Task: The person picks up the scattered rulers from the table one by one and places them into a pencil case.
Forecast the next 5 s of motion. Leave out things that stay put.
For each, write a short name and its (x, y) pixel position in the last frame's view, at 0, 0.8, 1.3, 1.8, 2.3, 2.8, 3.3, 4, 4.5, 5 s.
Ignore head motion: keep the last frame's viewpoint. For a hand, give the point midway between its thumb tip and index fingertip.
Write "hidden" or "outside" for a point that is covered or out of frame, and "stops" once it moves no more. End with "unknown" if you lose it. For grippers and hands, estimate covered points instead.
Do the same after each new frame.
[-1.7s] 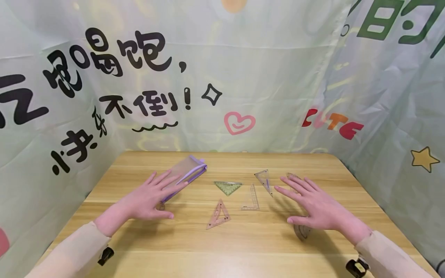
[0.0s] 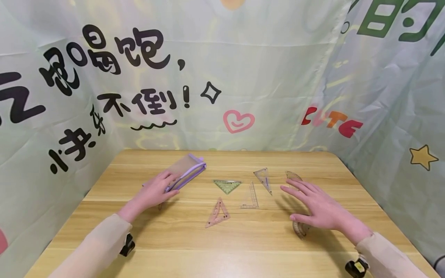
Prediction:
purple mesh pencil case: (181, 173) (182, 173) (182, 173) (179, 174) (175, 178) (173, 184) (171, 188) (171, 194) (169, 196) (169, 200)
left hand: (183, 184) (183, 184) (180, 184) (178, 186) (174, 189) (171, 193) (171, 197) (173, 201) (170, 204) (170, 205)
right hand: (290, 204) (295, 207) (297, 209) (297, 210) (297, 210) (300, 212) (302, 213) (301, 218) (299, 222) (300, 224)

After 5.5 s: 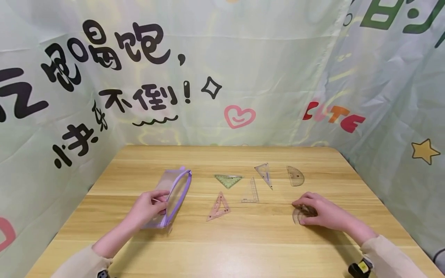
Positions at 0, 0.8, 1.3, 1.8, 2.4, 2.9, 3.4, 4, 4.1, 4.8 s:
purple mesh pencil case: (170, 195) (170, 196) (170, 197) (172, 198) (172, 198) (172, 203) stops
clear protractor with arc cutout: (302, 215) (302, 214) (300, 214) (295, 212) (291, 208) (289, 206) (288, 206) (289, 205) (289, 205) (277, 190)
right hand: (300, 215) (304, 215) (303, 214) (298, 213) (296, 208) (294, 207) (295, 205) (298, 202) (298, 202) (288, 188)

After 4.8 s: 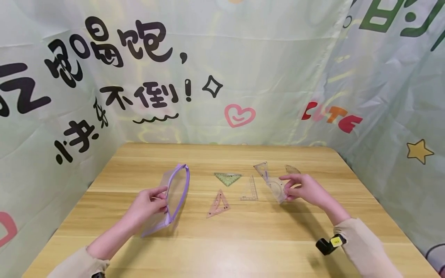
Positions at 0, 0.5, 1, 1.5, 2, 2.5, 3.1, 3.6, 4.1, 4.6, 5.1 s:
purple mesh pencil case: (170, 198) (171, 197) (171, 197) (172, 196) (173, 196) (173, 197) (177, 199) (179, 201) (182, 201) stops
clear protractor with arc cutout: (276, 188) (261, 180) (242, 177) (224, 175) (207, 175) (195, 179) (186, 185) (187, 190) (188, 191) (183, 188) (182, 187)
left hand: (170, 197) (171, 197) (171, 196) (172, 196) (172, 195) (173, 195) (176, 197) (180, 200) (182, 199) (181, 197) (181, 194)
right hand: (287, 186) (272, 177) (252, 174) (234, 172) (216, 171) (205, 174) (195, 182) (195, 187) (198, 187) (202, 183) (206, 180)

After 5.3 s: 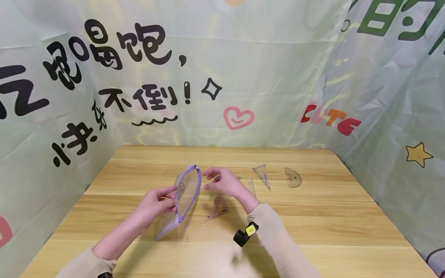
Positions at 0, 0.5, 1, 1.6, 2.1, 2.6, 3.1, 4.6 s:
right hand: (207, 182) (215, 179) (225, 175) (236, 168) (242, 165) (248, 162) (254, 162) (272, 163)

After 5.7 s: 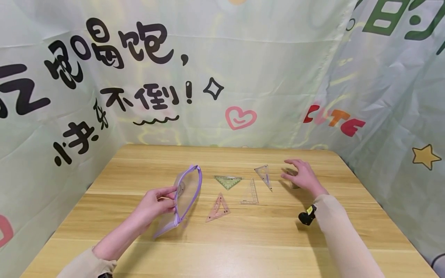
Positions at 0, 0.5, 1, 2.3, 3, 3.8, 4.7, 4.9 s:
right hand: (288, 169) (289, 171) (292, 173) (297, 177) (296, 179) (296, 177) (302, 177) (302, 176)

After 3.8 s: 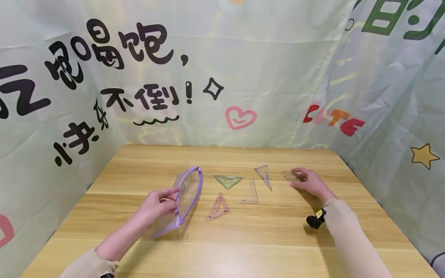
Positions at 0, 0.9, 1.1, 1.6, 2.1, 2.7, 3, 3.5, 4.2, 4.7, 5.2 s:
brownish translucent protractor: (291, 177) (292, 178) (291, 177) (288, 173) (279, 170) (265, 167) (259, 166) (249, 167) (234, 168) (226, 170) (217, 171)
right hand: (295, 177) (302, 177) (302, 176) (298, 171) (290, 167) (276, 164) (270, 164) (260, 165) (245, 168) (237, 169) (227, 171)

